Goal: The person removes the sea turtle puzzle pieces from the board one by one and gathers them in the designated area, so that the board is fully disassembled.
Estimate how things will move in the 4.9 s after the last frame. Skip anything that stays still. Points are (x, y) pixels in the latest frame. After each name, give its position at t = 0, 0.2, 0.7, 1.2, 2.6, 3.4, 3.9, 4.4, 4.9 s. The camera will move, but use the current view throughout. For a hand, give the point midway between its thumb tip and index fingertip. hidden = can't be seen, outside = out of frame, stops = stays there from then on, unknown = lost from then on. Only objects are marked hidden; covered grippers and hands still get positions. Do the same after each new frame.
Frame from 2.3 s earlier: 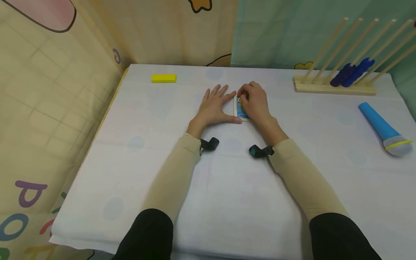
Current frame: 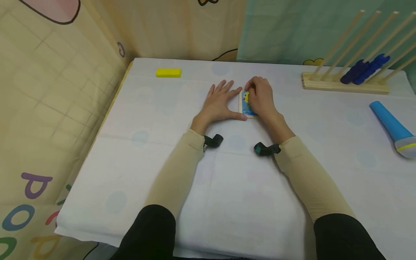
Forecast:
puzzle piece with yellow turtle head: (246, 95) (248, 92) (263, 93) (285, 96) stops
right hand: (249, 87) (246, 88) (263, 84) (288, 87) (249, 94) (249, 95) (249, 91) (250, 91) (260, 84)

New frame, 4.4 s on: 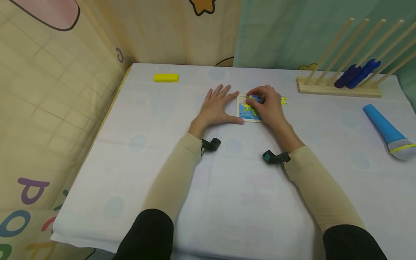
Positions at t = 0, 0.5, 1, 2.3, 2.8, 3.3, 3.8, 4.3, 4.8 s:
yellow and blue puzzle piece: (253, 97) (256, 95) (285, 96) (292, 101) (297, 102) stops
right hand: (247, 96) (256, 88) (285, 86) (291, 87) (270, 94) (259, 94) (257, 97) (259, 96) (256, 99)

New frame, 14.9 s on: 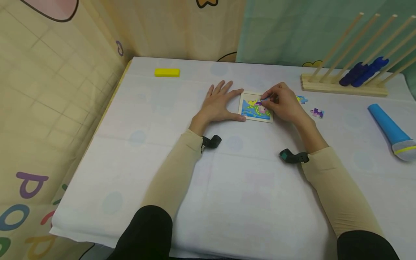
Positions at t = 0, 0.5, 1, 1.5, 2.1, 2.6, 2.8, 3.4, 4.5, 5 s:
light blue corner puzzle piece: (265, 100) (265, 100) (265, 101) (266, 100) (266, 100) (265, 101) (265, 101) (265, 101) (286, 90) (317, 97)
right hand: (263, 100) (263, 98) (263, 101) (263, 101) (264, 101) (265, 101) (264, 103) (264, 101) (289, 85) (321, 90)

